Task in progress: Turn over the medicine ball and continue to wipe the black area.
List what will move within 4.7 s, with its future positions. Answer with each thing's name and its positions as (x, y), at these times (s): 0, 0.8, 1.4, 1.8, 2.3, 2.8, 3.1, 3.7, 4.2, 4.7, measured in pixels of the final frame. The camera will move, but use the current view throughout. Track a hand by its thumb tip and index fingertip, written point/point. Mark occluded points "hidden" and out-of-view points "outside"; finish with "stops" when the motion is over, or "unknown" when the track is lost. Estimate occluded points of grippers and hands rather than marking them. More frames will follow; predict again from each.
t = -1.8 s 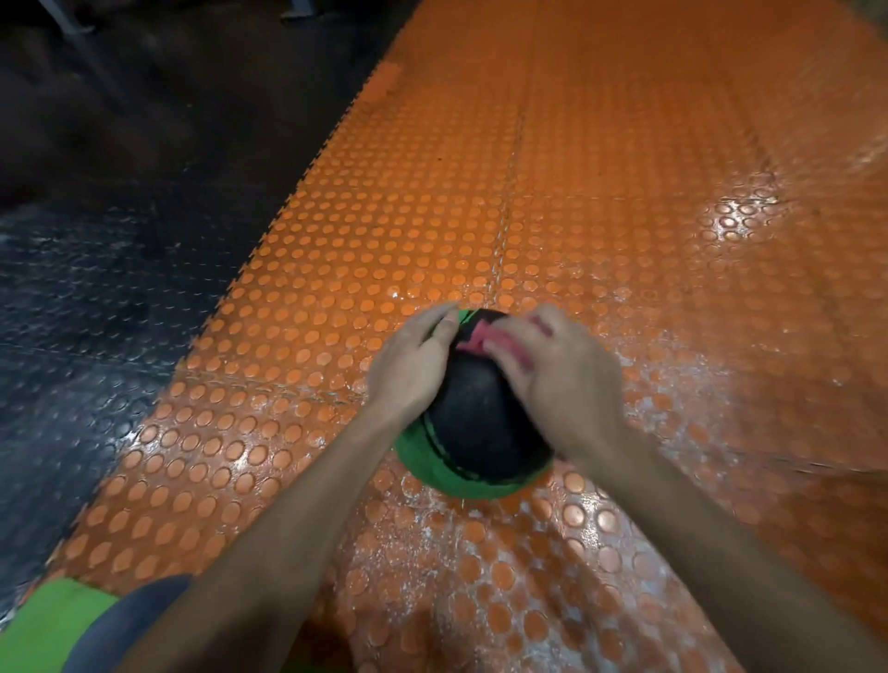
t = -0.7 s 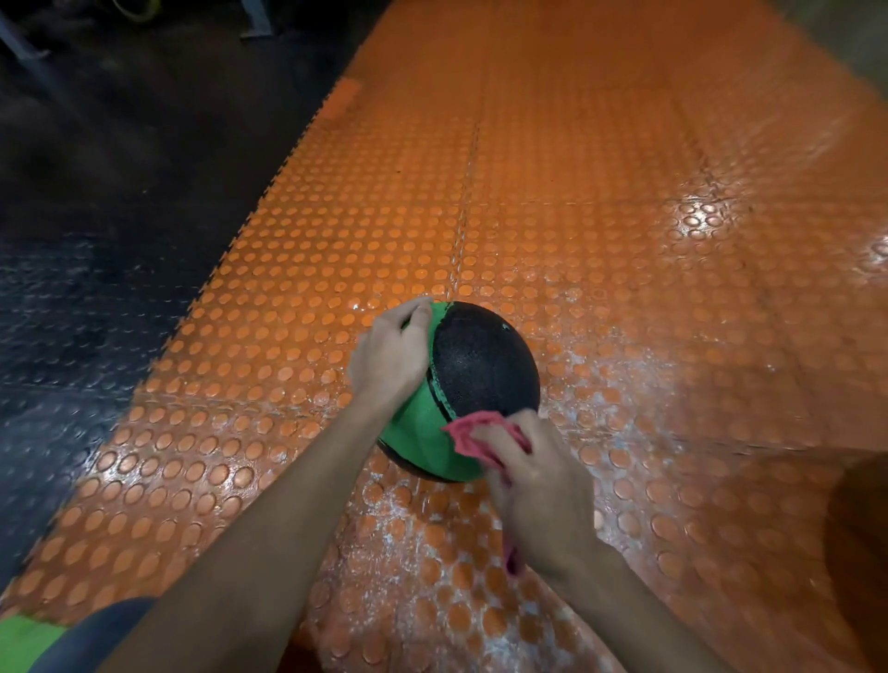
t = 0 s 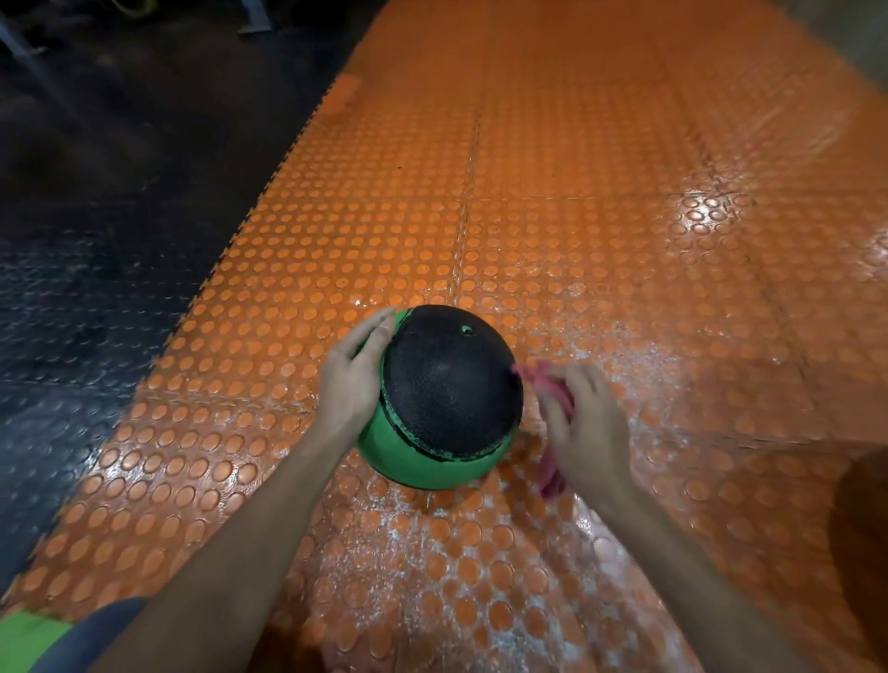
green and black medicine ball: (438, 397) (463, 433) (426, 429) (423, 421) (414, 463) (414, 470) (428, 474) (449, 490) (457, 484) (459, 453)
pink cleaning cloth: (551, 409) (499, 389) (556, 390) (484, 460) (509, 358) (434, 407) (534, 455) (567, 470) (579, 492) (481, 417)
left hand: (390, 319)/(400, 305) (449, 348)/(450, 329) (439, 343)/(423, 318) (447, 325)/(431, 311) (393, 383)/(406, 340) (363, 377)/(376, 354) (386, 375)/(398, 353) (437, 389)/(449, 361) (426, 381)/(445, 357) (411, 347)/(421, 336)
right hand: (532, 377)/(523, 368) (469, 340)/(474, 331) (529, 336)/(522, 325) (466, 461)/(471, 451) (478, 311)/(470, 306) (410, 421)/(416, 408) (511, 385)/(506, 391) (550, 400)/(547, 401) (561, 424)/(558, 424) (461, 439)/(466, 428)

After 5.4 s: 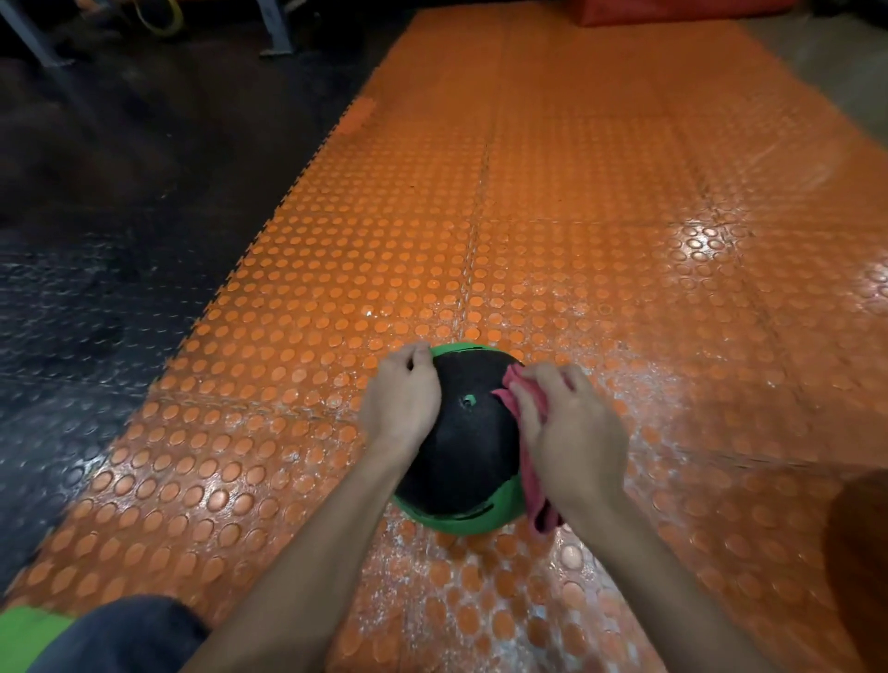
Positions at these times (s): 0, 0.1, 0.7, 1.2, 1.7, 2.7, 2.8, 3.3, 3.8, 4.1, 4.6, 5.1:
green and black medicine ball: (465, 438) (466, 440) (471, 443) (477, 439) (514, 409) (526, 420) (528, 432) (520, 437) (540, 444) (535, 439) (535, 421) (526, 409)
pink cleaning cloth: (529, 437) (542, 434) (518, 402) (525, 359) (508, 424) (540, 373) (549, 332) (553, 376) (607, 397) (569, 389) (604, 346) (648, 404)
left hand: (417, 341)/(426, 332) (418, 342)/(423, 333) (463, 339)/(440, 335) (456, 342)/(432, 348) (484, 315)/(484, 305) (488, 330)/(488, 310) (497, 349)/(499, 321) (518, 350)/(522, 326) (534, 364)/(537, 333) (526, 350)/(526, 326) (524, 320)/(527, 313) (488, 313)/(494, 305)
right hand: (508, 374)/(513, 376) (535, 361)/(537, 365) (496, 385)/(502, 389) (523, 354)/(514, 348) (515, 427)/(509, 417) (519, 280)/(519, 284) (549, 234)/(549, 241) (540, 369)/(550, 375) (580, 335)/(576, 352) (561, 380)/(558, 377) (585, 339)/(583, 334) (635, 402)/(624, 406)

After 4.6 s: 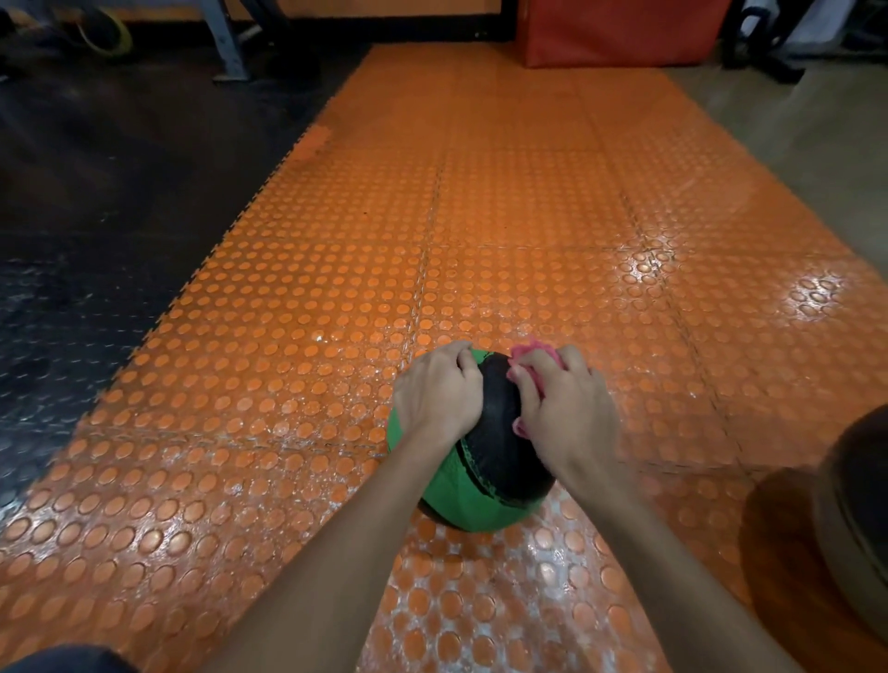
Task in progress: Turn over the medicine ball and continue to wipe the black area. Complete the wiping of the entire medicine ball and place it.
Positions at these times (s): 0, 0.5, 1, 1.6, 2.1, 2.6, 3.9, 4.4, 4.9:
green and black medicine ball: (475, 440) (467, 428) (414, 467) (395, 499) (401, 511) (368, 498) (406, 468) (596, 561) (597, 544)
pink cleaning cloth: (533, 366) (574, 419) (483, 431) (413, 431) (536, 456) (546, 444) (685, 425) (699, 502) (717, 530)
left hand: (461, 343)/(466, 336) (428, 337)/(435, 328) (346, 391)/(368, 378) (356, 400)/(350, 385) (400, 414)/(403, 388) (374, 442)/(373, 395) (447, 426)/(417, 386) (624, 547)/(521, 437) (511, 447)/(528, 468)
right hand: (514, 360)/(515, 355) (560, 417)/(554, 422) (468, 388)/(462, 384) (391, 420)/(400, 413) (516, 398)/(511, 404) (530, 395)/(537, 400) (668, 444)/(648, 429) (670, 461)/(656, 460) (682, 469)/(671, 473)

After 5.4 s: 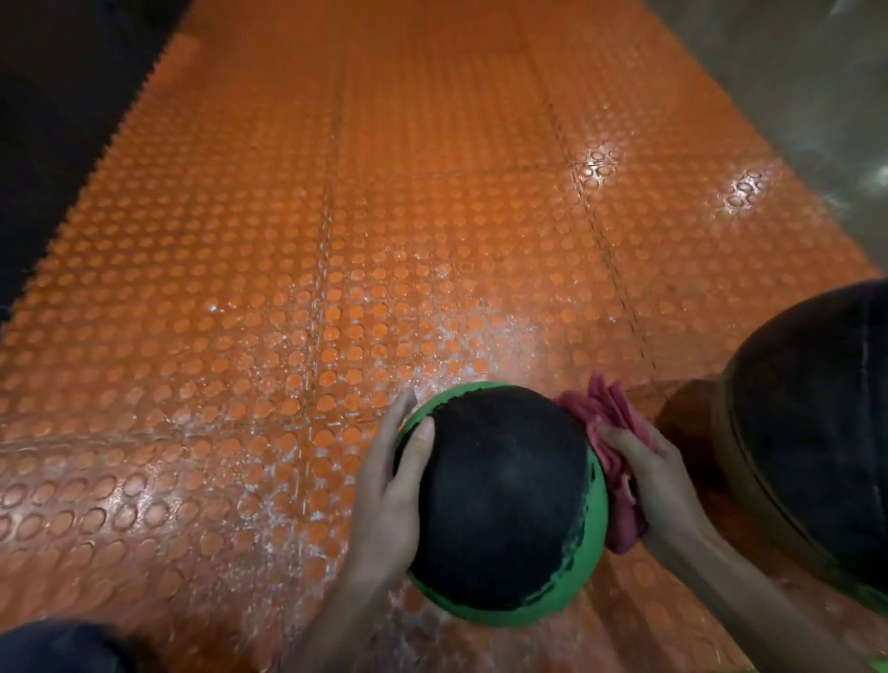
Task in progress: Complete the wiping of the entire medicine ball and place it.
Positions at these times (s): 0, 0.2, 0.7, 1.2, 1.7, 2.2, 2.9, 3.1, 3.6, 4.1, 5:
green and black medicine ball: (501, 504) (504, 537) (531, 495) (484, 485) (470, 447) (477, 440) (486, 445) (481, 431) (502, 454) (490, 448) (514, 449)
pink cleaning cloth: (610, 451) (613, 476) (670, 447) (597, 443) (525, 381) (498, 337) (511, 323) (478, 478) (533, 353) (514, 393) (521, 337)
left hand: (435, 420)/(420, 375) (429, 464)/(418, 417) (426, 431)/(443, 370) (437, 390)/(437, 369) (441, 354)/(442, 327) (461, 338)/(463, 320) (469, 344)/(471, 321) (445, 327)/(456, 312) (476, 348)/(476, 317) (442, 356)/(454, 332) (461, 388)/(458, 345)
right hand: (587, 426)/(584, 407) (587, 443)/(585, 421) (652, 422)/(642, 394) (590, 407)/(580, 411) (494, 357)/(494, 322) (472, 320)/(478, 317) (493, 314)/(508, 334) (436, 492)/(461, 471) (517, 338)/(527, 335) (487, 385)/(497, 379) (497, 312)/(508, 315)

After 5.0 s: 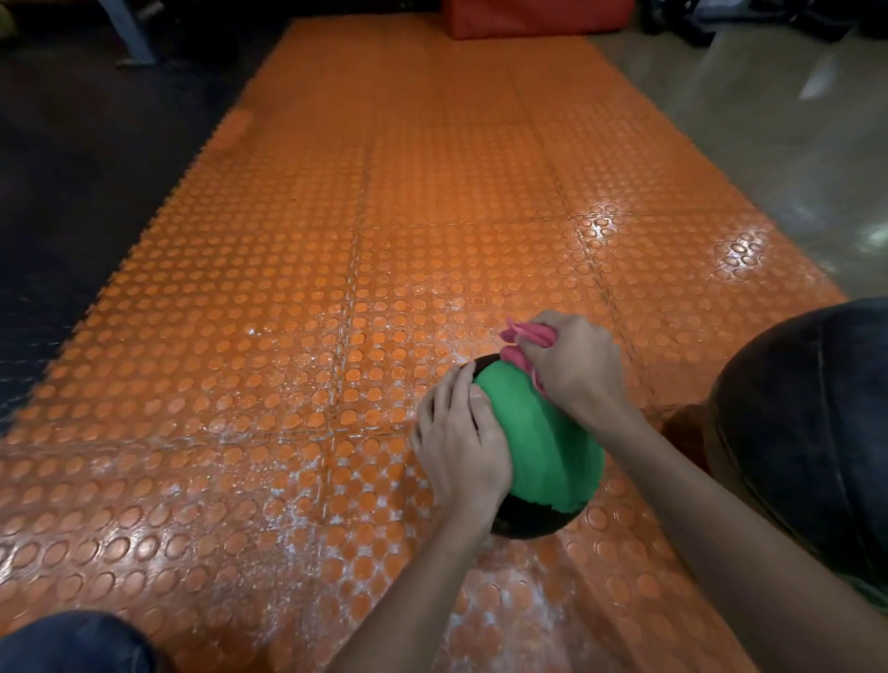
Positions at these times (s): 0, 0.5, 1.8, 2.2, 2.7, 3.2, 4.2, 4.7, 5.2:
green and black medicine ball: (522, 444) (502, 451) (495, 441) (495, 449) (520, 435) (508, 430) (503, 438) (503, 499) (515, 444)
pink cleaning cloth: (527, 347) (556, 363) (587, 396) (576, 395) (550, 340) (528, 329) (611, 459) (626, 471) (645, 486)
left hand: (475, 386)/(472, 354) (431, 405)/(437, 370) (427, 415)/(419, 380) (421, 418)/(418, 379) (473, 374)/(472, 342) (447, 372)/(449, 347) (428, 400)/(428, 371) (422, 419)/(443, 430) (447, 356)/(460, 325)
right hand: (506, 325)/(516, 329) (540, 345)/(544, 346) (569, 378)/(568, 370) (564, 366)/(561, 360) (523, 317)/(524, 324) (511, 319)/(516, 322) (588, 372)/(577, 413) unknown

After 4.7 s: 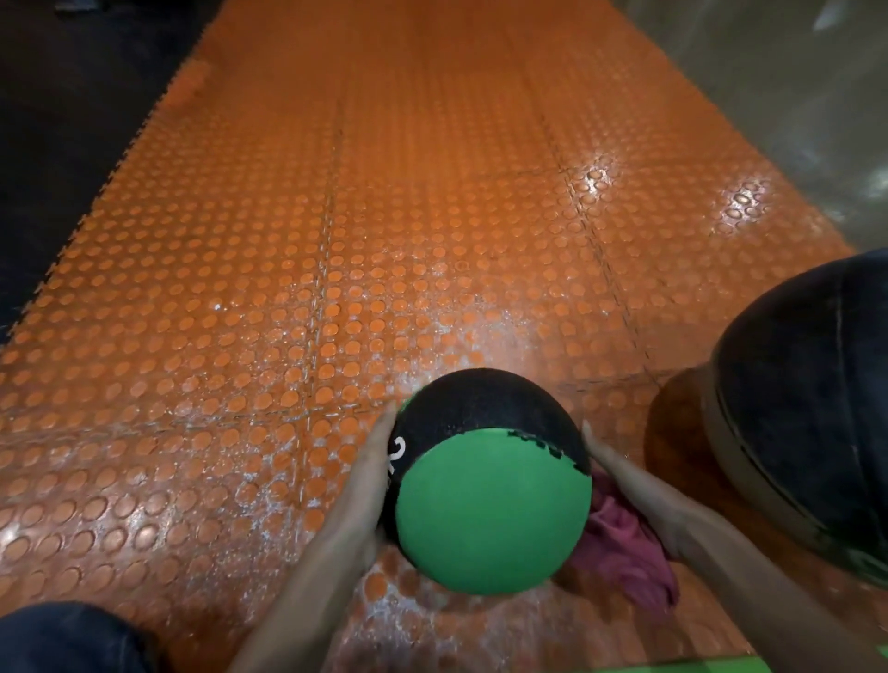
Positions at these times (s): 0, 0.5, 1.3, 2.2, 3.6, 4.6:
green and black medicine ball: (486, 482) (494, 427) (463, 440) (519, 439) (484, 429) (494, 437)
pink cleaning cloth: (618, 449) (639, 468) (611, 436) (626, 422) (530, 365) (581, 358)
left hand: (395, 400)/(421, 409) (411, 331)/(429, 294) (408, 351)/(404, 335) (420, 396)/(464, 425) (443, 334)/(438, 327) (439, 353)/(429, 341)

